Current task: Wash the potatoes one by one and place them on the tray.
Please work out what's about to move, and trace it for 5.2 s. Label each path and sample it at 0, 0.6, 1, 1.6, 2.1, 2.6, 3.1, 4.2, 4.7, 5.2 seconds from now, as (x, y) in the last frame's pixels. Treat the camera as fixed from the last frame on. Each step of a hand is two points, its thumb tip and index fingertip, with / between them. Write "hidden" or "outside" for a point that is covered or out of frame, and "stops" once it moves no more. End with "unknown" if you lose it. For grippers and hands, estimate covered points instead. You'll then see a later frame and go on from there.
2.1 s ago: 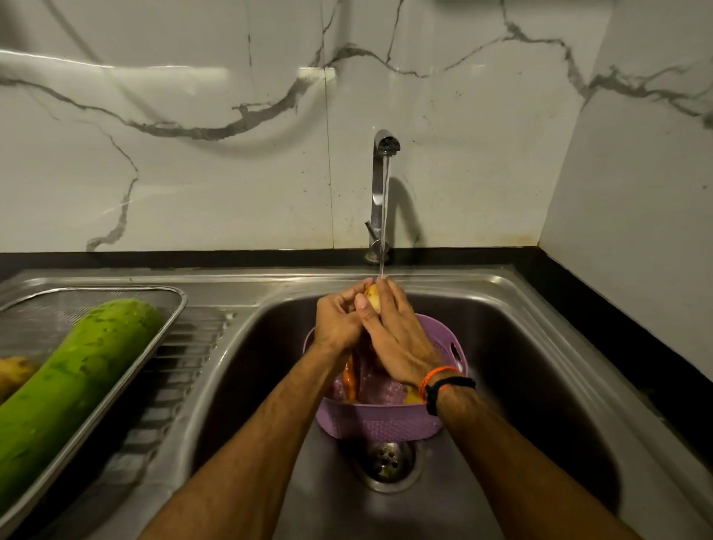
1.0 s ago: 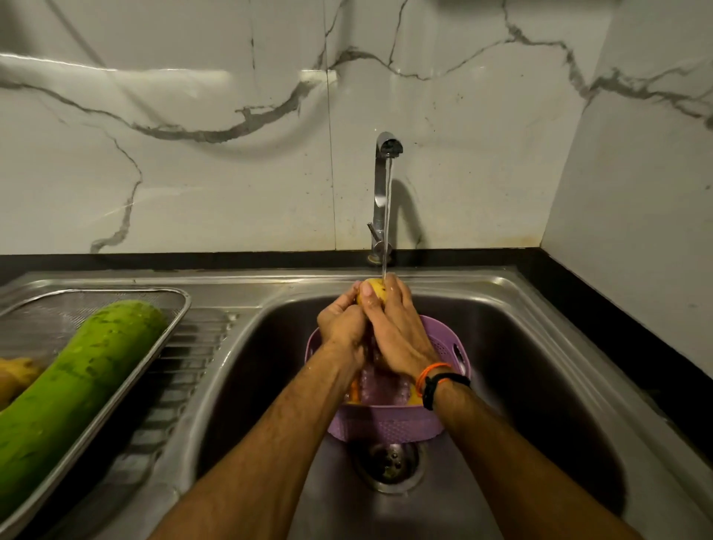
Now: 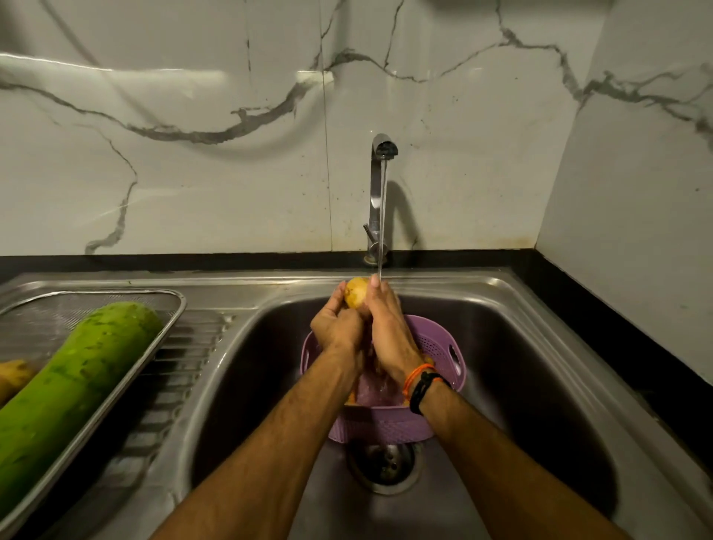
small round potato: (358, 294) (386, 290) (383, 298) (382, 309) (366, 313) (293, 363) (292, 323) (39, 332) (42, 334) (44, 336)
left hand: (369, 307)/(351, 287) (385, 269)/(388, 277) (378, 263)/(400, 285) (367, 285)/(389, 299) (348, 283)/(370, 297) (318, 384)/(303, 385) (309, 344)/(301, 340) (21, 334)/outside (50, 339)/(38, 298) (317, 362)/(306, 337)
right hand: (370, 274)/(372, 277) (388, 294)/(384, 285) (388, 300)/(389, 288) (394, 300)/(392, 287) (400, 288)/(385, 289) (330, 378)/(337, 384) (323, 410)/(340, 387) (64, 364)/(99, 323) (108, 338)/(127, 307) (375, 351)/(376, 333)

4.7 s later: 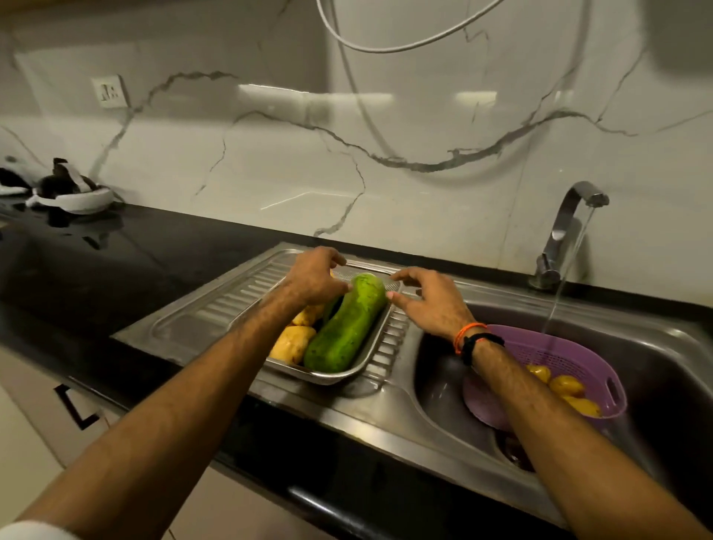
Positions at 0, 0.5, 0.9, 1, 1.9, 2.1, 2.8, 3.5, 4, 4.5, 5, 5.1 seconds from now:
long yellow potato: (582, 407) (582, 407) (582, 407) (570, 401) (559, 341) (560, 340) (563, 316) hidden hidden (548, 324) stops
left hand: (354, 286)/(345, 262) (498, 349)/(487, 329) (527, 389)/(519, 373) (528, 388)/(521, 373) (524, 368)/(518, 355) (534, 333)/(535, 339) (552, 329)/(552, 307) (546, 335)/(555, 315) (542, 326)/(551, 318) (539, 338)/(547, 318) (543, 321)/(551, 319) (542, 331)/(551, 319)
right hand: (386, 293)/(391, 277) (549, 354)/(549, 341) (567, 398)/(580, 393) (555, 403)/(568, 393) (549, 339)/(564, 327) (553, 336)/(561, 326) (559, 305)/(575, 297) (561, 302)/(546, 299) (540, 307)/(533, 300) (559, 303)/(543, 301) (541, 308)/(534, 301) (557, 303)/(537, 304)

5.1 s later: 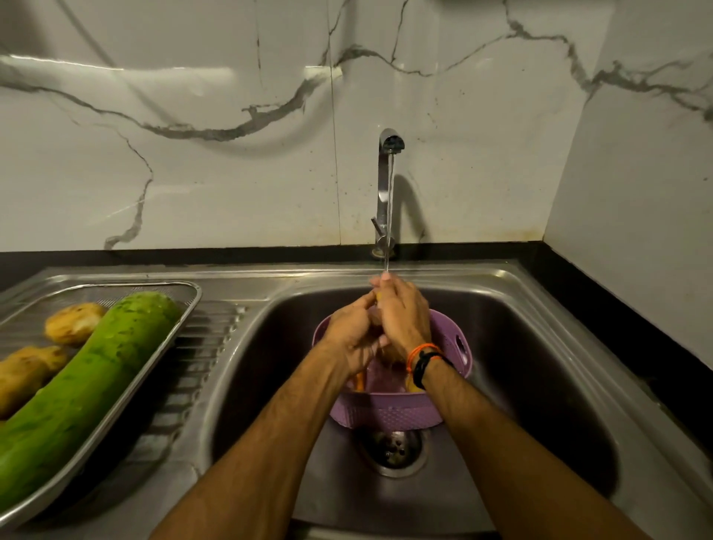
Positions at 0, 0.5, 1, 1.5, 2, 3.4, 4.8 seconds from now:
long yellow potato: (379, 306) (378, 310) (388, 304) (384, 308) (371, 297) (372, 295) (378, 292)
left hand: (381, 309)/(388, 292) (360, 314)/(369, 290) (372, 313)/(387, 305) (382, 309)/(387, 308) (381, 313)/(375, 291) (382, 309)/(370, 283) (379, 299)/(383, 289)
right hand: (388, 273)/(372, 279) (373, 295)/(385, 282) (385, 302)/(388, 289) (392, 295)/(386, 290) (383, 304)/(380, 285) (390, 315)/(378, 281) (392, 295)/(389, 276)

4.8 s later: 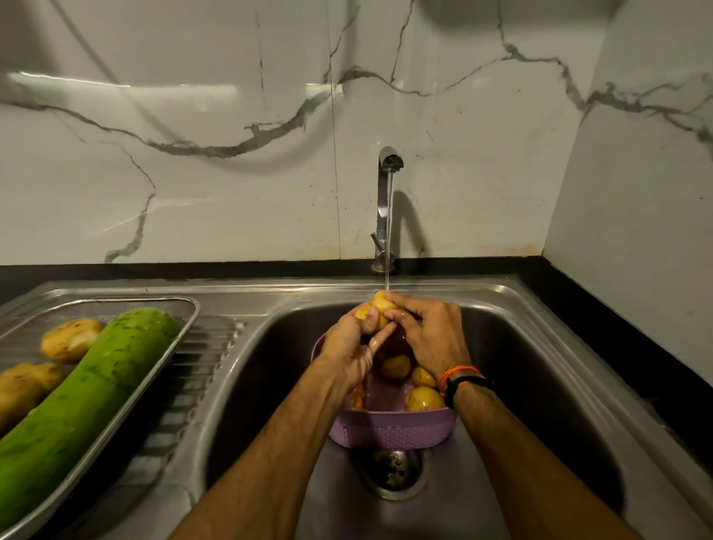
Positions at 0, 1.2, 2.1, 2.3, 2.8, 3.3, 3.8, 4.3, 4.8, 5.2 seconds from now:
long yellow potato: (378, 307) (383, 315) (373, 306) (373, 305) (377, 301) (387, 307) (399, 312) stops
left hand: (379, 315)/(383, 305) (377, 325)/(381, 305) (369, 319)/(365, 298) (371, 317)/(363, 296) (374, 314)/(365, 296) (384, 327)/(381, 299) (393, 305)/(384, 285) (388, 306)/(381, 286) (392, 307)/(384, 281) (381, 305)/(375, 278)
right hand: (392, 311)/(388, 292) (374, 307)/(394, 290) (366, 310)/(377, 285) (363, 309)/(382, 284) (362, 309)/(381, 282) (381, 307)/(389, 296) (410, 293)/(389, 302) (407, 298)/(384, 307) (406, 299)/(384, 309) (398, 300)/(389, 305)

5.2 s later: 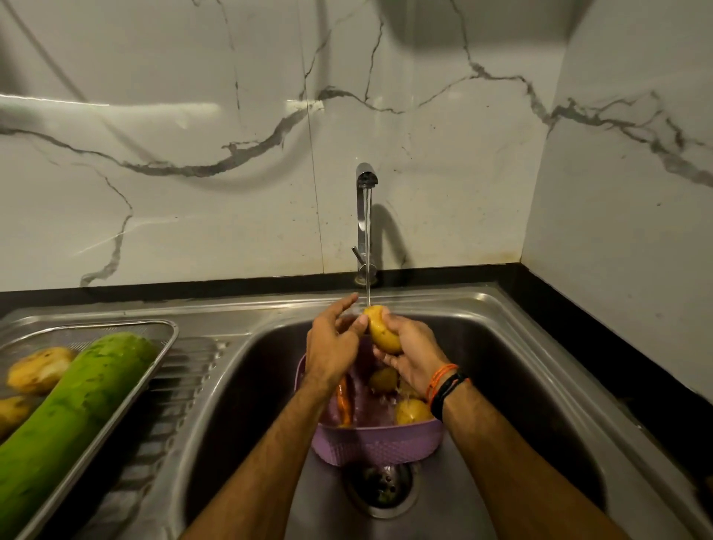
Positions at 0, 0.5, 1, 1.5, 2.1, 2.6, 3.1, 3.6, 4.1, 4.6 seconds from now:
long yellow potato: (382, 328) (382, 336) (362, 326) (360, 318) (368, 316) (363, 319) (359, 322) (369, 337) (369, 335) (345, 353)
left hand: (364, 319)/(357, 291) (370, 336)/(364, 307) (343, 312)/(367, 323) (364, 331)/(371, 318) (360, 325)/(374, 319) (360, 329)/(377, 322) (360, 325)/(373, 322) (362, 335)/(376, 322) (344, 319)/(370, 327) (364, 321)/(362, 339)
right hand: (381, 313)/(373, 318) (368, 315)/(381, 307) (357, 323)/(369, 303) (355, 311)/(366, 292) (360, 306)/(365, 291) (368, 299)/(361, 297) (350, 313)/(357, 296) (372, 313)/(376, 294) (419, 311)/(395, 324) (371, 331)/(360, 348)

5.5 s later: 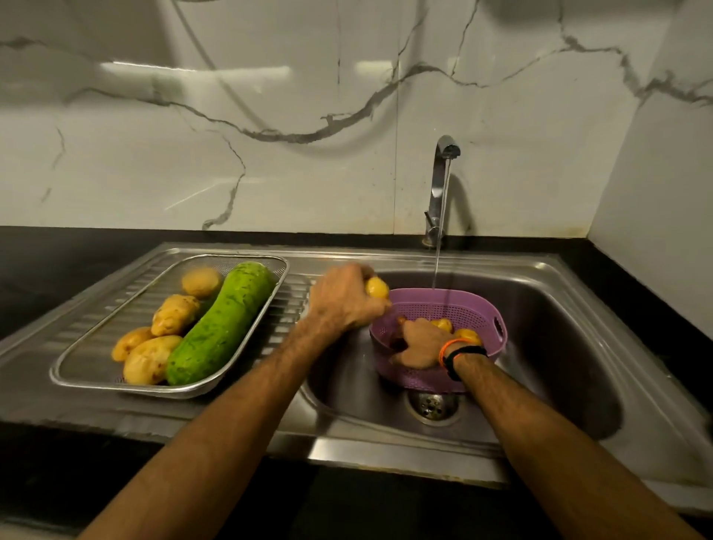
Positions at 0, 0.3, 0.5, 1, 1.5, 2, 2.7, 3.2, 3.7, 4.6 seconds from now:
long yellow potato: (374, 291) (372, 343) (345, 307) (220, 270) (212, 283) (191, 286) stops
small oval yellow potato: (467, 336) (467, 336) (467, 336) (467, 336) (467, 336) (467, 336) (467, 336) hidden hidden (443, 293)
left hand: (391, 306)/(376, 285) (385, 356)/(369, 331) (361, 324)/(345, 298) (237, 285)/(213, 261) (220, 297)/(209, 276) (281, 274)/(272, 244) (427, 338)/(416, 317) (427, 342)/(419, 322) (426, 345)/(419, 324) (422, 310)/(420, 304)
right hand: (392, 354)/(399, 337) (390, 357)/(395, 348) (378, 337)/(380, 328) (240, 293)/(242, 274) (223, 295)/(237, 274) (299, 271)/(305, 251) (463, 337)/(463, 325) (445, 344)/(434, 333) (441, 345)/(434, 337) (436, 305)/(445, 277)

